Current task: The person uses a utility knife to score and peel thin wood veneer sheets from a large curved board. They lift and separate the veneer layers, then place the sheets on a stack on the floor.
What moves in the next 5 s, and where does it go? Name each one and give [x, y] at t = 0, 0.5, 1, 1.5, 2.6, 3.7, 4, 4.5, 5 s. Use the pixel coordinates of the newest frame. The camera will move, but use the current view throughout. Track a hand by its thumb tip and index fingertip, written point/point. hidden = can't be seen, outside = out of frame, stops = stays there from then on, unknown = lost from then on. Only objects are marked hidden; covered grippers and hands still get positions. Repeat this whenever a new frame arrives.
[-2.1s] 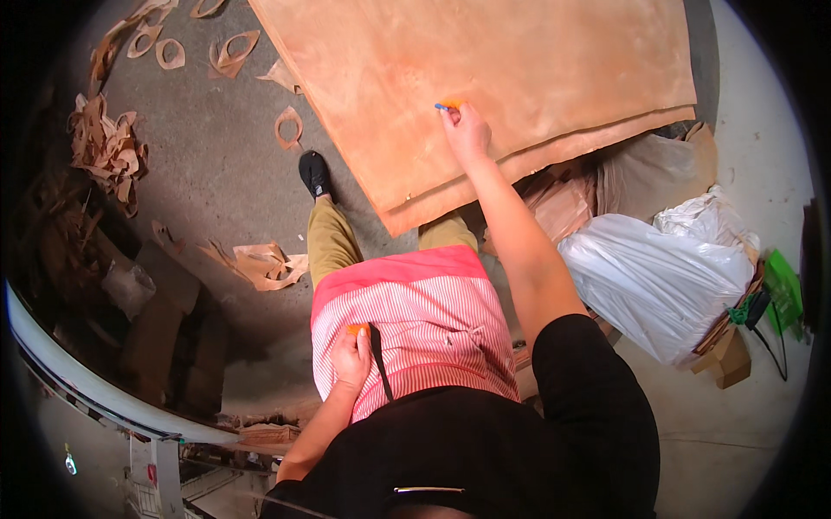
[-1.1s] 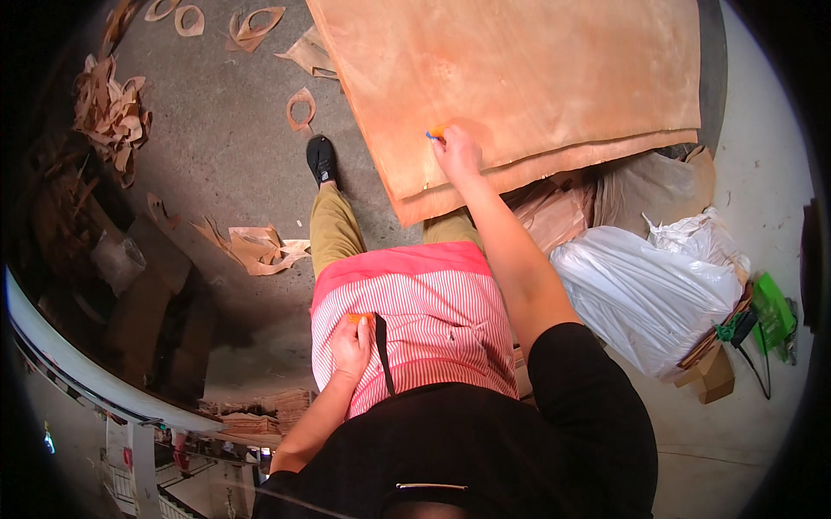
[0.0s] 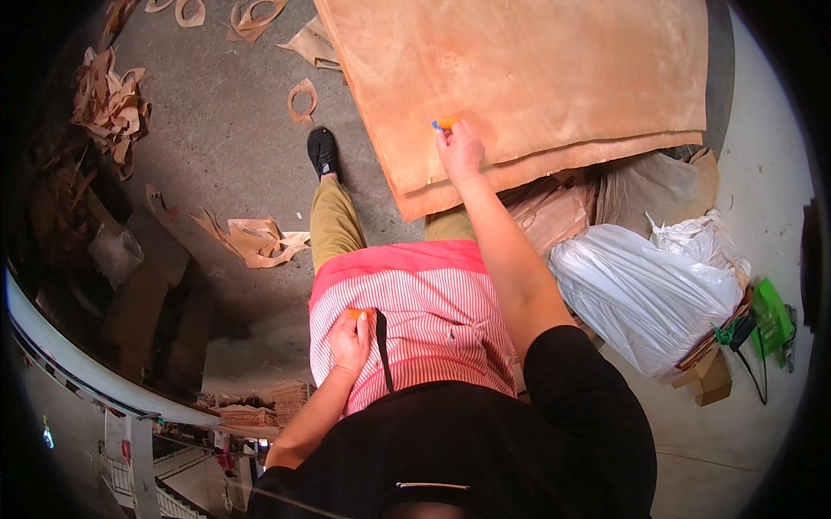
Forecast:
blue chalk stick: [438, 126] [454, 117] [446, 117] [459, 113] [309, 379] hidden hidden hidden hidden
left hand: [364, 317]/[366, 316] [365, 316]/[367, 315] [366, 316]/[369, 316] [364, 315]/[364, 316] [283, 358]/[303, 343] [259, 461]/[254, 456] [254, 459]/[250, 457] [258, 420]/[259, 413] [267, 404]/[269, 397]
right hand: [440, 132]/[445, 129] [458, 118]/[462, 116] [448, 118]/[455, 118] [466, 112]/[464, 113] [315, 404]/[302, 396] [242, 438]/[258, 437] [245, 428]/[254, 428] [226, 401]/[228, 400] [206, 345]/[204, 343]

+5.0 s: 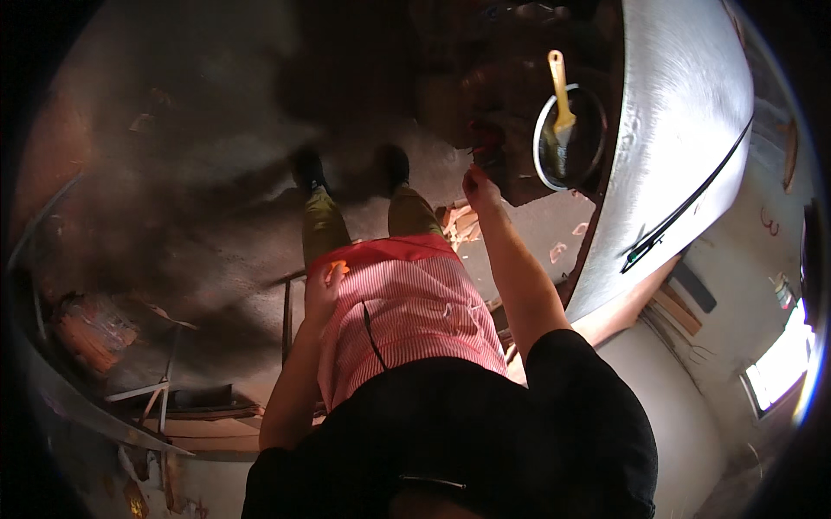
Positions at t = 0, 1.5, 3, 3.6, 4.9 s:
red chalk stub: hidden hidden [557, 177] [583, 243] [495, 379]
left hand: [339, 267]/[341, 263] [337, 275]/[340, 274] [335, 268]/[329, 269] [354, 234]/[347, 227] [534, 354]/[530, 349]
right hand: [472, 171]/[473, 166] [518, 134]/[520, 138] [549, 163]/[554, 158] [587, 250]/[582, 241] [495, 382]/[493, 379]

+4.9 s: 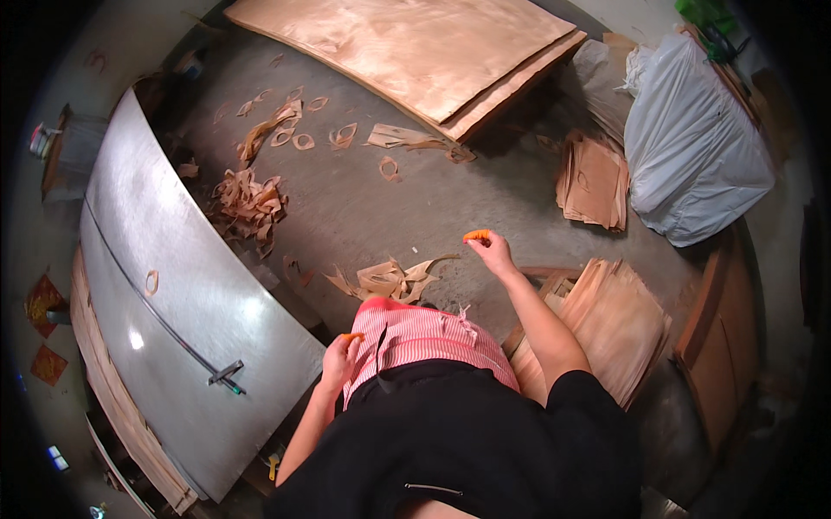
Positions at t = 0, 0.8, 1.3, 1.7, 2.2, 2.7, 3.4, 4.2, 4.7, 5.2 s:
red chalk stub: [466, 240] [451, 102] [434, 99] [429, 99] [432, 102] [439, 106] [436, 101] [441, 108] [436, 98] [441, 93]
left hand: [358, 341]/[360, 338] [417, 196]/[401, 194] [471, 195]/[447, 207] stops
right hand: [469, 241]/[469, 240] [452, 101]/[454, 99] [435, 99]/[436, 98] [430, 99]/[431, 98] [434, 102]/[435, 101] [440, 106]/[442, 105] [437, 101]/[439, 100] [443, 109]/[444, 106] [438, 98]/[439, 96] [442, 93]/[444, 91]

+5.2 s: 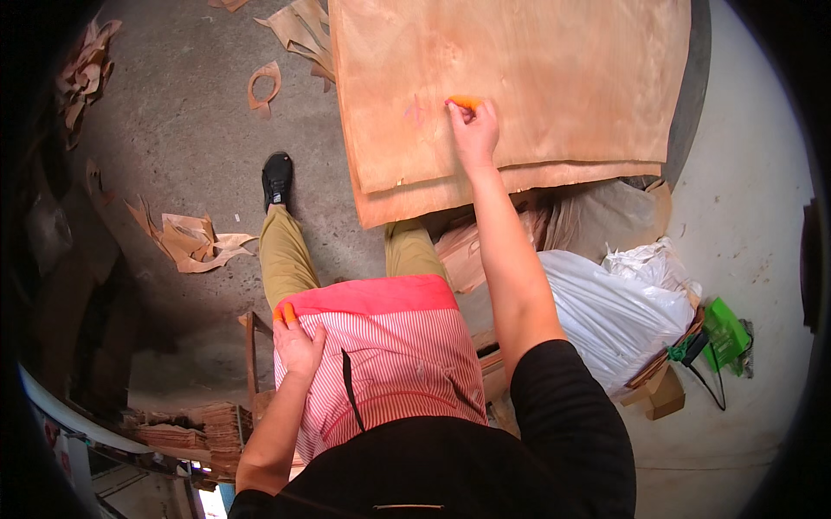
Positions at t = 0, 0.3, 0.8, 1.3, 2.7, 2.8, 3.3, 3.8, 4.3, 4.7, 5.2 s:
red chalk stub: [448, 103] [440, 97] [441, 106] [440, 114] [454, 120] [450, 112] [451, 101] [446, 106] [413, 181] hidden hidden
right hand: [451, 105]/[457, 105] [443, 101]/[448, 101] [444, 109]/[449, 108] [443, 116]/[449, 116] [455, 123]/[461, 123] [453, 118]/[459, 118] [456, 106]/[463, 106] [451, 112]/[457, 108] [416, 187]/[419, 182] [290, 348]/[291, 337] [260, 415]/[247, 412]

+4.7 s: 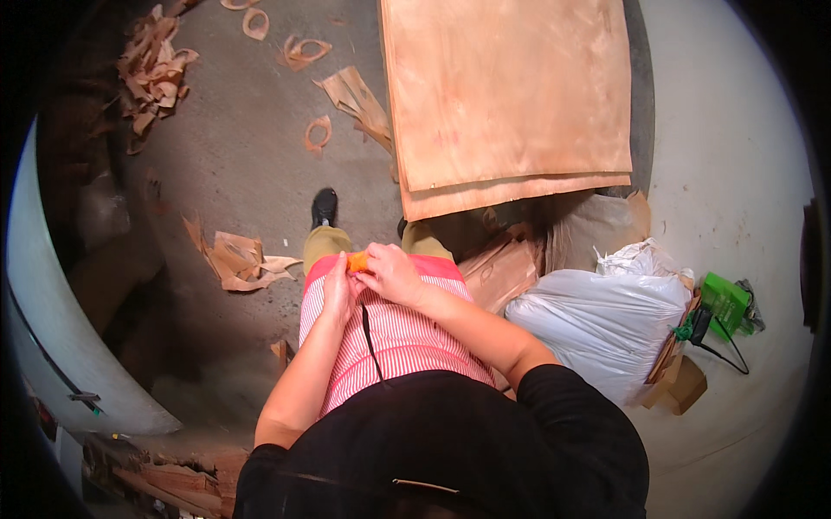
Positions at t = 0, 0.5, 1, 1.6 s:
left hand: [339, 254]/[359, 255] [312, 313]/[318, 304] [258, 376]/[261, 362] [191, 424]/[193, 417]
right hand: [362, 278]/[365, 267] [333, 327]/[324, 318] [304, 352]/[285, 341] [182, 417]/[162, 411]

